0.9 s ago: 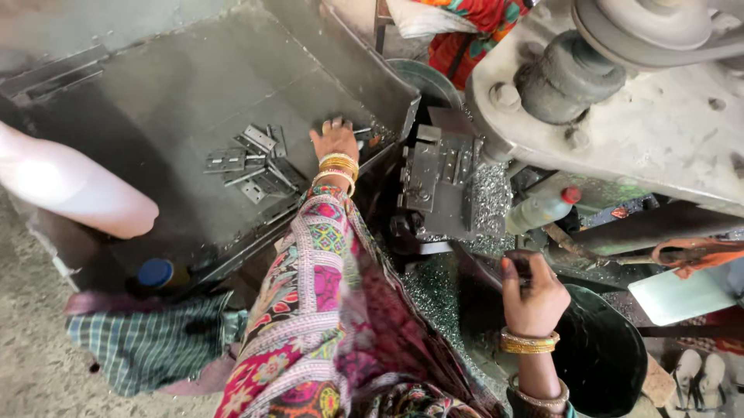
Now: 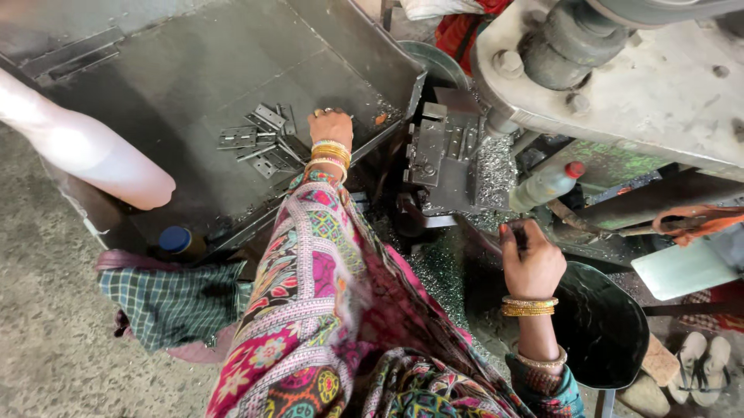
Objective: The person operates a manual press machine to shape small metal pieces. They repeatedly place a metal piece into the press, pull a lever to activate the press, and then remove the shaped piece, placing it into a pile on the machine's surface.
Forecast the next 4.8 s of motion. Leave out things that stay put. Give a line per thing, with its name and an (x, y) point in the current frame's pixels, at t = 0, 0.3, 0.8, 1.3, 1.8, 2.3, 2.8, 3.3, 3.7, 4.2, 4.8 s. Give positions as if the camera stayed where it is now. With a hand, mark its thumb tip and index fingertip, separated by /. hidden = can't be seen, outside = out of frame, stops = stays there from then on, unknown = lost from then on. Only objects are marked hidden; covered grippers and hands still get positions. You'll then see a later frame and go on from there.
metal press lever: (479, 238) (482, 238) (474, 233) (462, 252) (464, 255) (459, 263) (465, 261) (460, 260) (458, 264) (468, 236) (467, 243)
left hand: (341, 126)/(340, 124) (338, 125)/(331, 120) (444, 181)/(450, 167) (449, 180)/(443, 170) (446, 176)/(445, 159) (444, 181)/(445, 168) (452, 164)/(452, 149) (448, 165)/(452, 150) (453, 159)/(453, 143) (463, 193)/(466, 178) (455, 182)/(445, 164)
right hand: (503, 228)/(513, 232) (507, 229)/(516, 234) (495, 223)/(506, 227) (470, 274)/(482, 262) (468, 276)/(479, 282) (463, 281)/(473, 284) (462, 273)/(468, 277) (462, 278)/(471, 279) (454, 282)/(468, 281) (477, 248)/(496, 242) (476, 267)/(492, 262)

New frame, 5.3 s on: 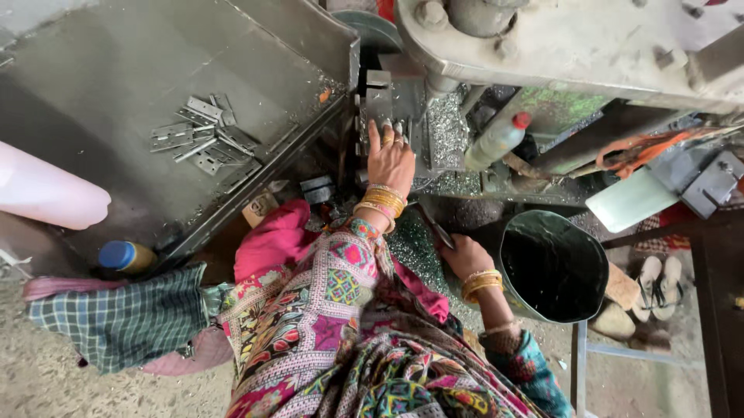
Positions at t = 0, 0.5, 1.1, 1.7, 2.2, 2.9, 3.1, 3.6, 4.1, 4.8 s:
metal press lever: (435, 228) (436, 230) (437, 229) (437, 231) (433, 212) (437, 212) (435, 209) (438, 218) (435, 210) (426, 215)
thin metal pin: hidden hidden hidden hidden (275, 118) (275, 118) (275, 118) (311, 109) (350, 100) hidden
left hand: (405, 148)/(399, 142) (406, 137)/(402, 125) (408, 122)/(401, 107) (409, 129)/(408, 109) (278, 128)/(269, 119) (291, 132)/(269, 115) (282, 117)/(271, 110) (294, 136)/(275, 109) (349, 111)/(348, 100) (404, 161)/(396, 153)
right hand: (439, 246)/(450, 248) (440, 249)/(453, 252) (436, 247)/(449, 251) (440, 252)/(446, 252) (452, 203)/(466, 206) (455, 206)/(467, 208) (455, 204)/(465, 204) (455, 213)/(466, 215) (453, 207)/(464, 208) (440, 233)/(455, 219)

